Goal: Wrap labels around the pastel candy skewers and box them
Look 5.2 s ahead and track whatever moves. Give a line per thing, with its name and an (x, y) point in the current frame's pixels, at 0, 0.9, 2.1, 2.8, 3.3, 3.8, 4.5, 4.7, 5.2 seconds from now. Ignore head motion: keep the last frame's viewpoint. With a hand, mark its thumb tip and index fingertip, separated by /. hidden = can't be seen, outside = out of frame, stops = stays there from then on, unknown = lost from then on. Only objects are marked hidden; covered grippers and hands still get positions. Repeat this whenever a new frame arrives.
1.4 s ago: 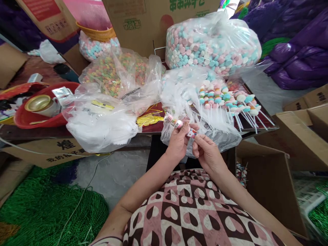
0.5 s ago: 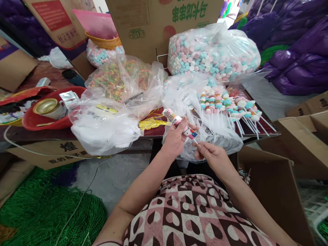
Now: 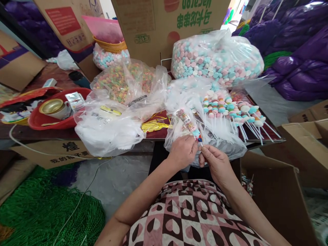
pastel candy skewer in printed wrapper: (190, 126) (184, 125) (186, 139) (188, 145) (191, 146) (190, 141) (198, 145) (198, 145) (201, 143)
left hand: (199, 142)/(195, 148) (196, 127)/(195, 130) (179, 118)/(175, 115) (186, 126)/(183, 123) (188, 126)/(187, 124) (174, 120)/(185, 117) (183, 125)/(196, 126) (183, 125)/(189, 130) (190, 129)/(187, 126)
right hand: (201, 147)/(199, 151) (196, 148)/(193, 152) (194, 151)/(194, 147) (189, 151)/(189, 143) (190, 154)/(189, 148) (192, 153)/(191, 152) (199, 156)/(197, 151) (202, 157)/(200, 153) (204, 154)/(201, 150)

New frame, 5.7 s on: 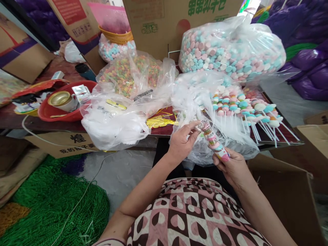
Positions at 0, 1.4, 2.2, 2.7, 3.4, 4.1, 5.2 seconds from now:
pastel candy skewer in printed wrapper: (213, 141) (210, 145) (213, 146) (212, 147) (214, 146) (206, 143) (211, 144)
left hand: (200, 134)/(201, 123) (195, 133)/(196, 127) (200, 135)/(202, 131) (200, 136)/(201, 126) (196, 139)/(203, 130) (195, 135)/(201, 125) (209, 137)/(209, 124)
right hand: (214, 149)/(215, 157) (217, 155)/(210, 151) (223, 156)/(214, 148) (222, 156)/(212, 149) (226, 154)/(217, 151) (210, 154)/(209, 160) (209, 152)/(208, 151)

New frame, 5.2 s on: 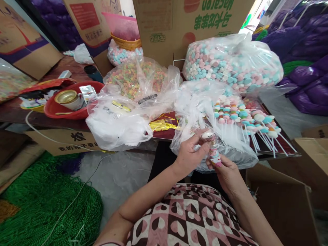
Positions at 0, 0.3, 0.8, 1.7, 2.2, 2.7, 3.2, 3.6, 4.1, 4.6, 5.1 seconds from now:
pastel candy skewer in printed wrapper: (213, 150) (216, 153) (219, 153) (219, 148) (219, 148) (214, 145) (213, 147) (212, 145) (213, 143) (212, 145) (212, 147)
left hand: (211, 143)/(211, 130) (211, 148)/(217, 138) (211, 150)/(214, 142) (207, 144)/(206, 141) (207, 144)/(210, 143) (205, 134)/(203, 136) (202, 134)/(198, 136) (198, 130)/(194, 135) (202, 136)/(198, 135) (196, 135)/(195, 134) (197, 137)/(203, 136)
right hand: (210, 158)/(209, 157) (212, 161)/(212, 159) (216, 160)/(218, 156) (224, 154)/(227, 152) (223, 152)/(224, 152) (222, 151)/(222, 151) (221, 153)/(220, 152) (221, 152)/(221, 151) (222, 152)/(222, 151) (221, 154)/(220, 152) (221, 153)/(220, 153)

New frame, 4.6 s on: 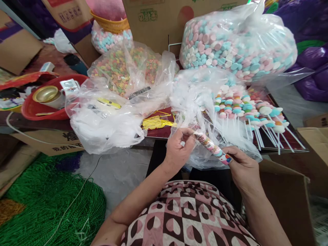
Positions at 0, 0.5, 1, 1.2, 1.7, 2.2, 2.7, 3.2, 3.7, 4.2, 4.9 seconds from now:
pastel candy skewer in printed wrapper: (211, 146) (212, 148) (211, 148) (209, 142) (195, 136) (196, 130) (202, 127) (204, 130) (202, 129) (212, 144) (225, 147)
left hand: (194, 136)/(193, 134) (195, 139)/(201, 138) (197, 140)/(202, 136) (194, 129)/(191, 122) (207, 129)/(199, 123) (212, 141)/(209, 134) (208, 142)/(198, 151) (207, 139)/(202, 134) (215, 143)/(214, 147) (215, 155)/(206, 164) (221, 159)/(215, 166)
right hand: (221, 154)/(220, 153) (222, 154)/(221, 153) (218, 153)/(218, 152) (214, 152)/(213, 149) (205, 158)/(205, 165) (201, 156)/(200, 161) (206, 153)/(204, 155) (205, 153)/(205, 159) (202, 156)/(202, 165) (220, 159)/(211, 140) (221, 150)/(220, 145)

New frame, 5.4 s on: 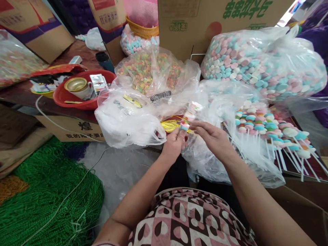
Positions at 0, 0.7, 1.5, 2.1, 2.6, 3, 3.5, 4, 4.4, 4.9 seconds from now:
pastel candy skewer in printed wrapper: (189, 118) (173, 112) (176, 112) (177, 113) (186, 114) (193, 115) (213, 131) (212, 121) (215, 118) (220, 148)
single gold twist tie: hidden hidden (193, 123) (194, 121) (190, 130) (190, 132) (196, 145) (201, 139) (202, 139) hidden
left hand: (186, 129)/(187, 135) (174, 117)/(175, 125) (177, 119)/(177, 126) (180, 121)/(180, 128) unknown
right hand: (195, 127)/(189, 126) (191, 128)/(189, 132) (194, 124)/(192, 128) (194, 123)/(195, 127) (191, 129)/(190, 131) (194, 131)/(192, 133) (201, 141)/(197, 135) (205, 134)/(205, 138) (208, 135)/(205, 137) (214, 133)/(214, 137)

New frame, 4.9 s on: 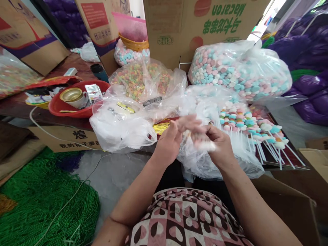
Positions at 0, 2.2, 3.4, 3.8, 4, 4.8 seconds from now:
pile of gold twist ties: (161, 128) (164, 127) (165, 128) (166, 129) (169, 123) (169, 123)
left hand: (177, 118)/(193, 124) (178, 128)/(180, 127) (158, 110)/(160, 107) (163, 138)/(166, 134) (165, 134)/(168, 131) (167, 134)/(170, 128)
right hand: (197, 131)/(197, 135) (266, 176)/(261, 170) (192, 126)/(189, 124) (192, 127)/(188, 124) (181, 132)/(177, 132) (177, 133)/(175, 132)

